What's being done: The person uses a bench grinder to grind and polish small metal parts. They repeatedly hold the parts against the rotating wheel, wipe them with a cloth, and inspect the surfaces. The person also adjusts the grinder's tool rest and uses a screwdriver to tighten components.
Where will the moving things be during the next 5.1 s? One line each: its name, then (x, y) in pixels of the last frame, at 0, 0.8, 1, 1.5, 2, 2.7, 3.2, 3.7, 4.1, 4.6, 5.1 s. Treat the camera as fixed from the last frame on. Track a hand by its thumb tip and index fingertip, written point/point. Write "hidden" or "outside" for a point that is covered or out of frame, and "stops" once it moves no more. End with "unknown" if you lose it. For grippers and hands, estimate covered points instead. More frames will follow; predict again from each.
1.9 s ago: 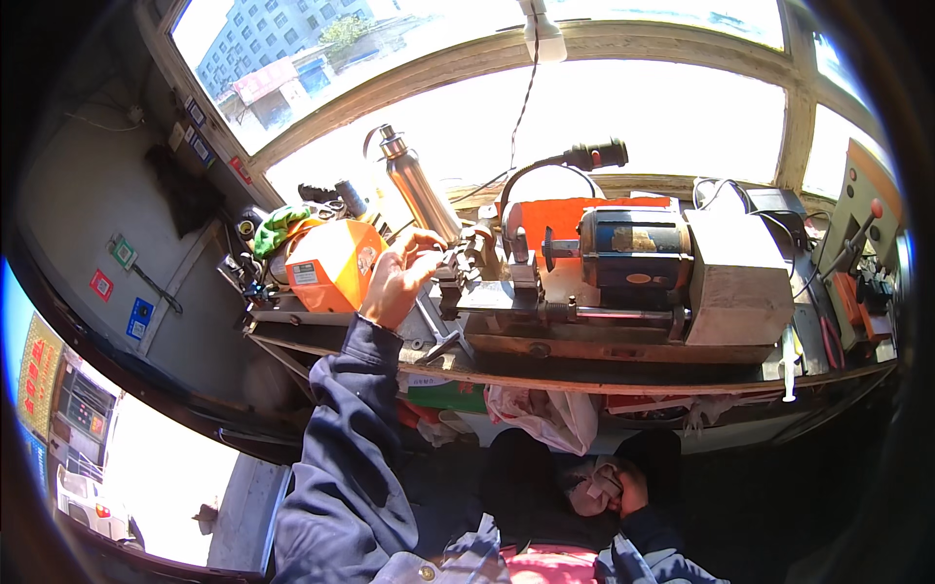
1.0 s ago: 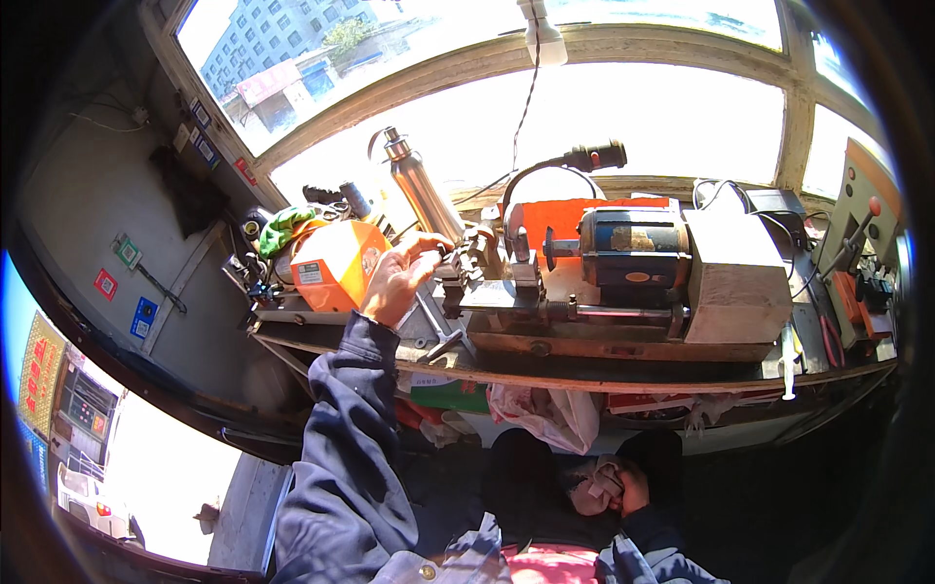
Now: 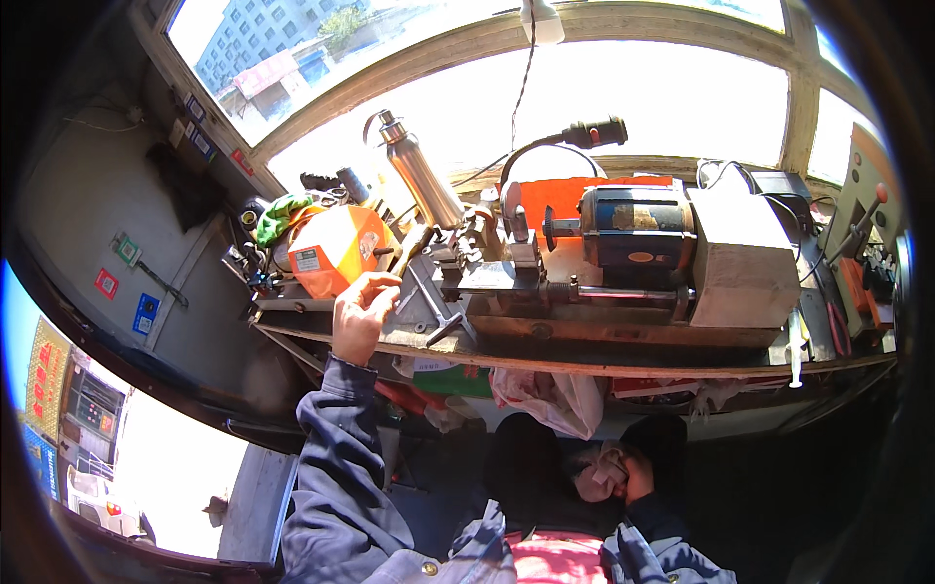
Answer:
left hand: (394, 290)/(399, 281) (425, 329)/(412, 327) (425, 328)/(412, 326) (427, 328)/(410, 329) (427, 325)/(410, 326) (406, 271)/(397, 276) (425, 224)/(419, 226) (430, 237)/(427, 231) (424, 236)/(434, 216) (438, 232)/(444, 219) (422, 218)/(434, 223)

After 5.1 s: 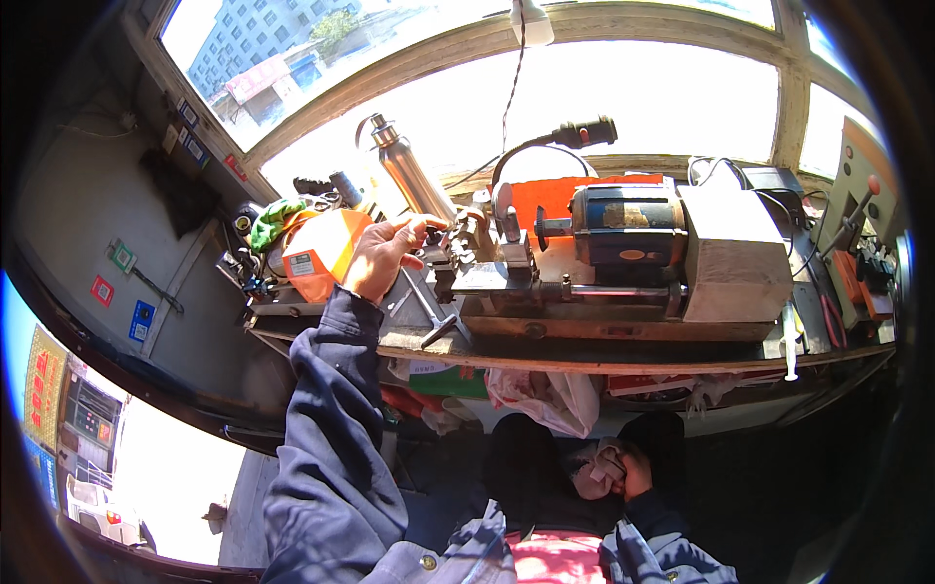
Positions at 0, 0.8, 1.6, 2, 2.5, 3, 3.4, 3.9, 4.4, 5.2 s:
pale pinkish-grey cloth: (598, 472) (598, 472) (597, 471) (597, 472) (598, 472) (596, 467) (585, 466) (577, 464) (575, 472) (570, 459)
left hand: (415, 220)/(427, 225) (424, 232)/(434, 220) (423, 235)/(437, 219) (425, 232)/(423, 225) (365, 299)/(396, 275) (456, 420)/(526, 410) (539, 445)/(561, 435) (567, 458)/(571, 451) (555, 462)/(550, 461) (560, 473)/(558, 440)
right hand: (624, 450)/(611, 449) (624, 451)/(611, 450) (623, 452)/(612, 449) (622, 452)/(611, 450) (625, 450)/(612, 451) (635, 452)/(615, 441) (615, 454)/(601, 433) (595, 452)/(582, 433) (602, 448)/(578, 452) (596, 445)/(576, 441)

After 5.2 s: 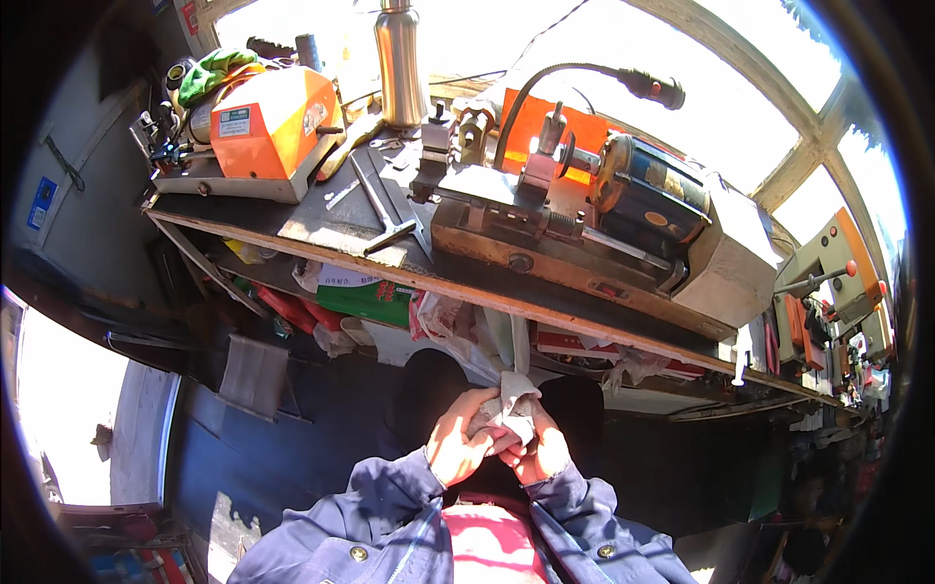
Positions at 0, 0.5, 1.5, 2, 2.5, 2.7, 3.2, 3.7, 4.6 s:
pale pinkish-grey cloth: (507, 413) (400, 347) hidden hidden hidden hidden hidden hidden hidden
left hand: (497, 428)/(497, 391) (384, 336)/(379, 328) (381, 294)/(375, 282) (382, 359)/(379, 342) (408, 362)/(402, 345) (400, 364)/(395, 346) (402, 368)/(398, 351) (422, 387)/(417, 370) (430, 388)/(426, 374)
right hand: (536, 402)/(512, 395) (527, 413)/(513, 408) (578, 426)/(564, 424) (699, 399)/(695, 392) (753, 334)/(751, 332) (748, 329)/(747, 327) (745, 331)/(744, 327) (725, 290)/(723, 282) (750, 273)/(755, 280)

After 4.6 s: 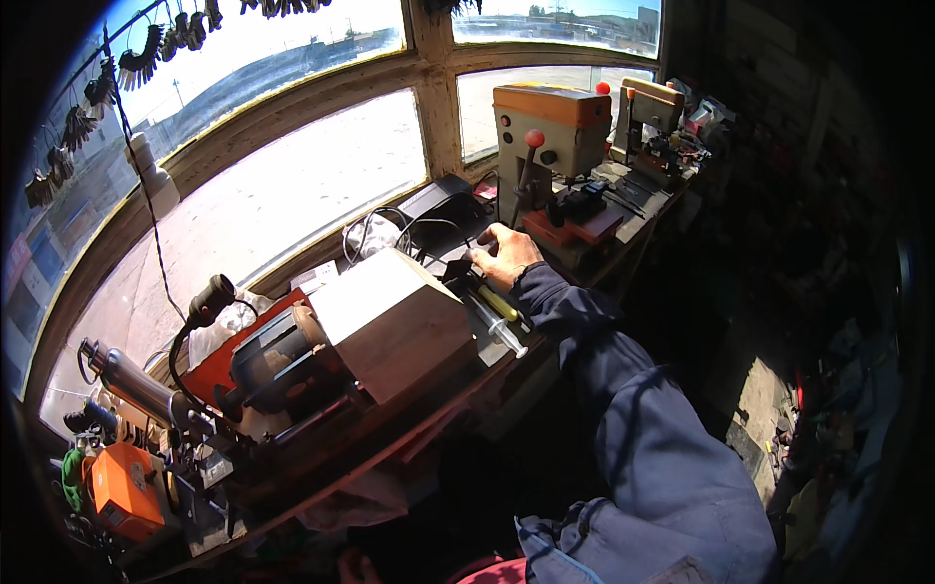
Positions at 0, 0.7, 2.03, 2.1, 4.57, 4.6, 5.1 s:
plastic syringe with yellow oil: (492, 321) (496, 310) (454, 296) (411, 346) (359, 429) stops
small black rag: (457, 274) (457, 274) (493, 288) (468, 311) (182, 450) (182, 449) (196, 449)
left hand: (365, 556)/(356, 549) (366, 556)/(356, 547) (337, 532)/(330, 520) (332, 526)/(323, 512) (181, 464)/(168, 460) (181, 464)/(168, 461) (177, 451)/(170, 443)
right hand: (470, 252)/(485, 245) (503, 316)/(519, 308) (516, 295)/(495, 286) (491, 344)/(468, 333) (391, 450)/(388, 423) stops

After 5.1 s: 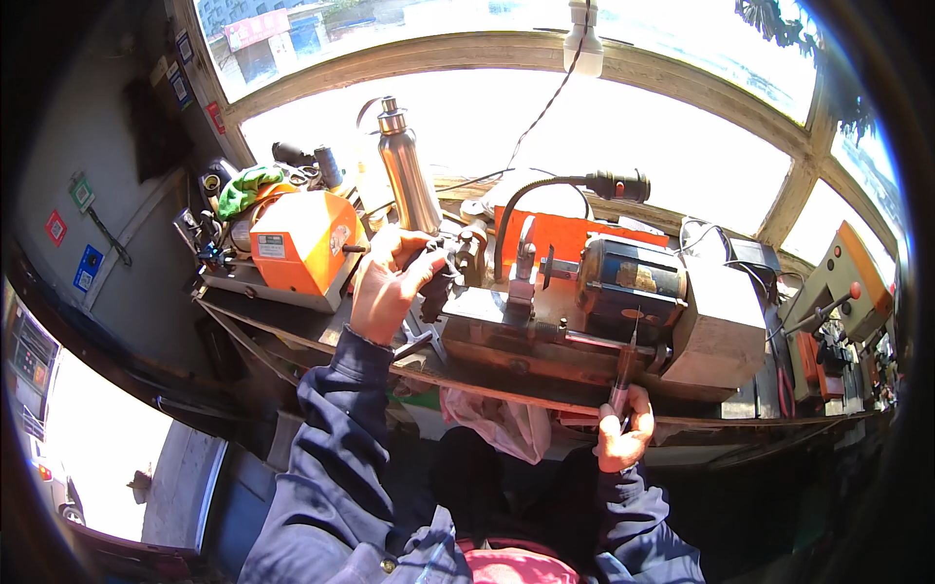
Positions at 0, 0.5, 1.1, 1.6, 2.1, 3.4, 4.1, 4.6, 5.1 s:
small black rag: (431, 267) (425, 271) (427, 279) (401, 272) (433, 273) (429, 279) (432, 270) (403, 270) (433, 272)
left hand: (433, 256)/(432, 244) (420, 244)/(431, 239) (414, 264)/(417, 255) (386, 254)/(388, 251) (431, 256)/(428, 244) (425, 269)/(416, 262) (433, 266)/(422, 253) (404, 265)/(396, 265) (415, 253)/(428, 237)

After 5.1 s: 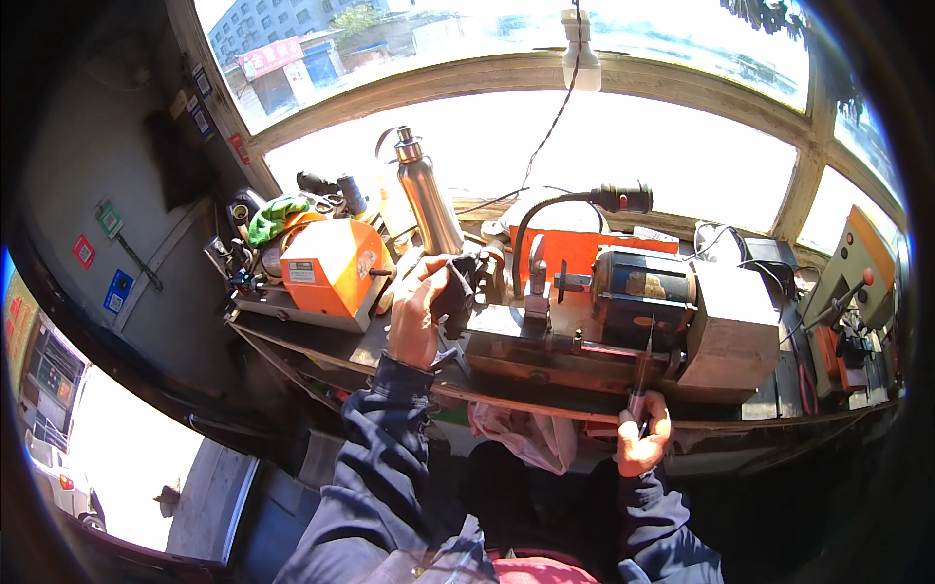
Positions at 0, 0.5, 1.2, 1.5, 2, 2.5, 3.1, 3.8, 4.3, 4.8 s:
small black rag: (454, 292) (462, 269) (453, 269) (455, 288) (445, 275) (456, 277) (459, 277) (446, 269) (467, 271) (463, 267)
left hand: (437, 274)/(449, 259) (433, 259)/(446, 248) (426, 260)/(437, 247) (434, 276)/(436, 268) (419, 271)/(424, 255) (438, 271)/(442, 264) (445, 277)/(443, 265) (422, 271)/(423, 249) (446, 276)/(460, 260) (437, 267)/(443, 249)

